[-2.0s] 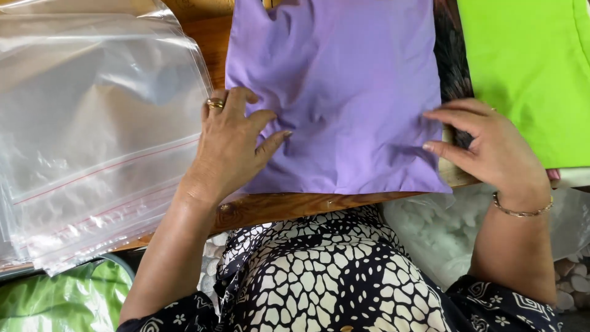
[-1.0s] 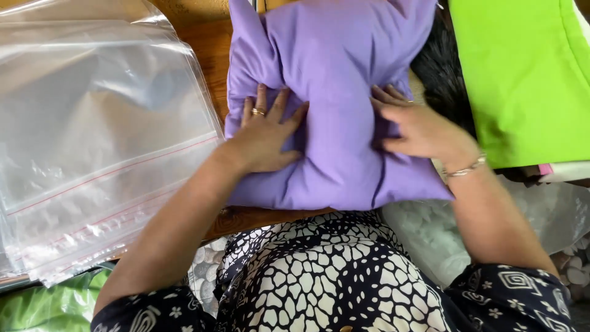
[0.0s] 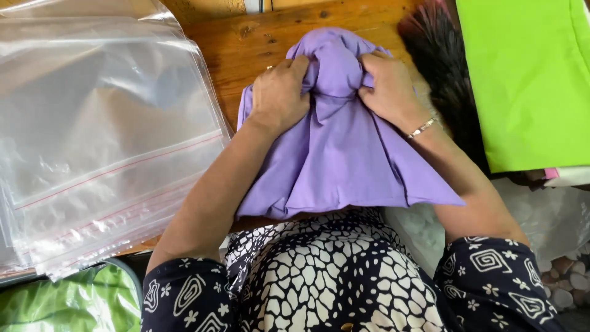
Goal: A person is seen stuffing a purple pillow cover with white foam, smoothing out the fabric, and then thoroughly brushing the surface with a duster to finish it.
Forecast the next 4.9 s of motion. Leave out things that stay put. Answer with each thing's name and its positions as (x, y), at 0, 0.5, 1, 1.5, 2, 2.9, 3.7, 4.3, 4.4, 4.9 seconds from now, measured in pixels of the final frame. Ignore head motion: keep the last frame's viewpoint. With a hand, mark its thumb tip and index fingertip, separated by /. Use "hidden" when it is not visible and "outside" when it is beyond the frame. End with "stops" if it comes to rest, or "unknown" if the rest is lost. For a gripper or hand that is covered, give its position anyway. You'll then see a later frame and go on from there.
purple pillow: (337, 129) (329, 141) (350, 123) (372, 126) (387, 124) (341, 116) (334, 116) (335, 115) (339, 114) (340, 106)
left hand: (300, 93)/(302, 70) (314, 115)/(307, 59) (317, 105)/(289, 99) (336, 128)/(339, 123) (345, 161)/(304, 132) (311, 132)/(288, 117) (341, 144)/(329, 88) (336, 123)/(333, 85) (337, 126)/(335, 87) (336, 120)/(334, 84)
right hand: (366, 87)/(367, 77) (374, 165)/(385, 118) (401, 100)/(405, 60) (381, 120)/(391, 81) (414, 67)/(434, 32) (423, 92)/(439, 42) (396, 120)/(413, 112) (345, 183)/(341, 163) (355, 184)/(352, 169) (316, 187)/(316, 165)

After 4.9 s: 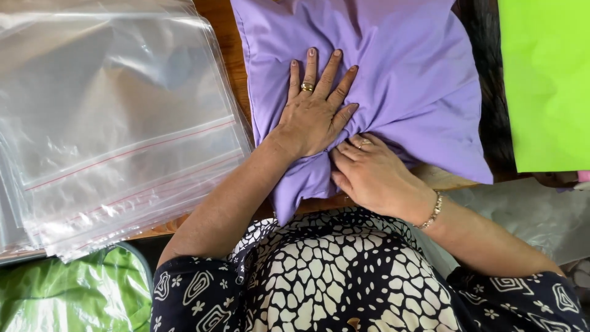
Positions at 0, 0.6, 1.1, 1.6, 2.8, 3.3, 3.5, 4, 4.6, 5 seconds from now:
purple pillow: (361, 90) (369, 119) (356, 123) (354, 119) (357, 109) (355, 129) (352, 137) (372, 34) (364, 83) (364, 139)
left hand: (356, 106)/(356, 66) (361, 138)/(363, 101) (359, 96)/(350, 56) (355, 109)/(354, 68) (345, 97)/(340, 59) (341, 120)/(337, 40) (320, 83)/(307, 52) (330, 154)/(309, 132) (335, 104)/(339, 65) (326, 74)/(312, 43)
right hand: (331, 177)/(331, 153) (375, 208)/(378, 196) (380, 79)/(382, 46) (359, 37)/(372, 9) (370, 38)/(387, 6) (388, 80)/(398, 45) (380, 73)/(390, 40) (448, 138)/(454, 137) (372, 113)/(383, 90) (437, 52)/(445, 35)

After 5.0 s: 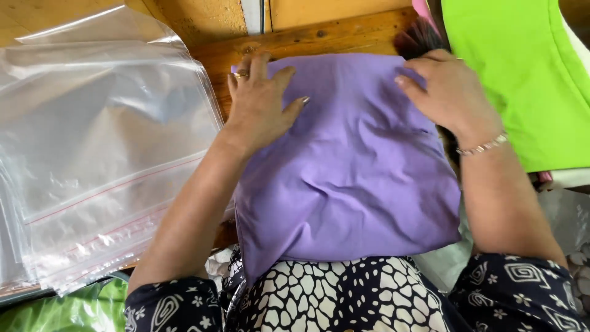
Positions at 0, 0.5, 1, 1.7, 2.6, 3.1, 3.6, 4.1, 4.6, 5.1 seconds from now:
purple pillow: (346, 157) (341, 168) (330, 150) (354, 109) (350, 137) (348, 139) (357, 136) (351, 141) (338, 147) (340, 151)
left hand: (305, 102)/(292, 77) (306, 110)/(308, 98) (315, 120)/(319, 88) (337, 140)/(297, 145) (341, 115)/(320, 100) (352, 131)/(331, 94) (323, 110)/(301, 75) (311, 115)/(299, 107) (369, 167)/(363, 131) (359, 141)/(345, 141)
right hand: (400, 79)/(405, 65) (371, 82)/(378, 74) (343, 171)/(344, 128) (386, 121)/(385, 66) (400, 128)/(424, 95) (373, 143)/(379, 101) (384, 114)/(396, 79) (370, 121)/(379, 101) (337, 113)/(332, 90) (403, 72)/(440, 52)

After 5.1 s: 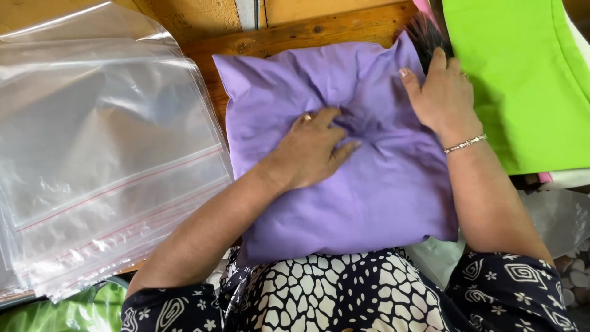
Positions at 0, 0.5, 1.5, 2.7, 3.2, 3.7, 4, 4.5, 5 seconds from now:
purple pillow: (339, 152) (326, 154) (338, 166) (337, 139) (336, 133) (343, 131) (349, 118) (347, 120) (344, 110)
left hand: (359, 144)/(344, 143) (356, 144)/(352, 111) (315, 127)/(317, 111) (299, 101)/(255, 60) (250, 71)/(234, 67) (312, 98)/(315, 98) (345, 136)/(332, 112) (321, 197)/(324, 150) (324, 211)/(314, 188)
right hand: (404, 71)/(442, 50) (352, 112)/(349, 94) (364, 123)/(358, 119) (362, 154)/(388, 105) (363, 157)/(372, 117) (381, 137)/(378, 131) (393, 153)/(406, 104) (374, 206)/(382, 143) (339, 175)/(345, 170)

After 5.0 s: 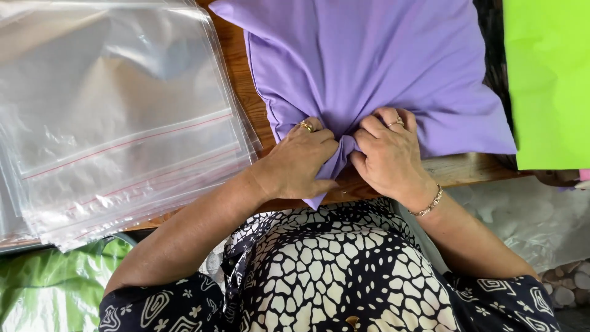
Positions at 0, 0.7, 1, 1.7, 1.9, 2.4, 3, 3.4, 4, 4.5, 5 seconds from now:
purple pillow: (367, 78) (363, 78) (365, 81) (380, 89) (378, 98) (346, 101) (341, 118) (326, 119) (336, 115) (332, 111) (329, 109)
dark feather duster: (496, 60) (496, 60) (496, 60) (496, 60) (496, 60) (496, 60) (496, 60) (496, 60) (496, 60) (496, 60) (484, 57)
left hand: (334, 188)/(325, 163) (345, 200)/(347, 138) (330, 171)/(333, 151) (323, 178)/(329, 163) (315, 180)/(292, 162) (367, 70)/(349, 36) (351, 96)/(330, 79) (394, 63)/(375, 29) (394, 100)/(381, 38) (366, 67)/(335, 12) (359, 60)/(331, 14)
right hand: (354, 151)/(361, 146) (361, 158)/(354, 129) (362, 157)/(358, 147) (370, 175)/(378, 149) (438, 133)/(437, 121) (384, 113)/(365, 95) (430, 62)/(442, 52) (393, 77)/(392, 82) (423, 12)/(458, 15) (388, 68)/(395, 33) (481, 76)/(487, 74)

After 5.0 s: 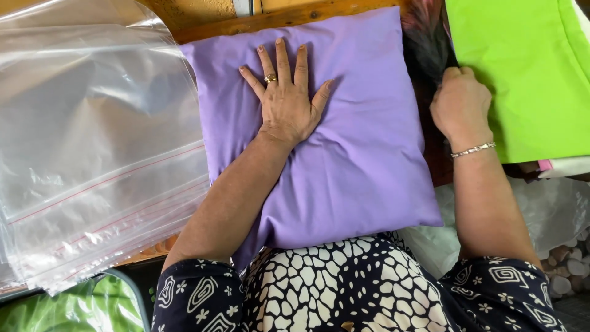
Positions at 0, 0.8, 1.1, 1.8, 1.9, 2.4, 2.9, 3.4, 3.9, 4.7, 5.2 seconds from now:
purple pillow: (309, 129) (310, 129) (305, 126) (308, 128) (308, 129) (327, 138) (329, 124) (339, 122) (332, 128) (343, 122) (340, 125)
dark feather duster: (441, 74) (405, 55) (387, 64) (434, 86) (437, 91) (440, 111) (436, 38) (330, 122) (384, 51) (371, 105) (441, 95)
left hand: (332, 83)/(303, 45) (330, 100)/(283, 41) (331, 104)/(291, 44) (337, 92)/(310, 59) (338, 92)/(311, 58) (286, 65)/(281, 65) (276, 144)/(278, 148) (322, 111)/(303, 92) (332, 120)/(318, 83) (330, 125)/(306, 90) (305, 92)/(300, 94)
right hand: (443, 89)/(448, 87) (400, 71)/(393, 41) (381, 68)/(380, 65) (434, 79)/(438, 86) (429, 82)/(438, 90) (439, 120)/(443, 115) (368, 42)/(401, 6) (335, 117)/(323, 100) (372, 52)/(374, 45) (372, 111)/(369, 109) (421, 106)/(444, 98)

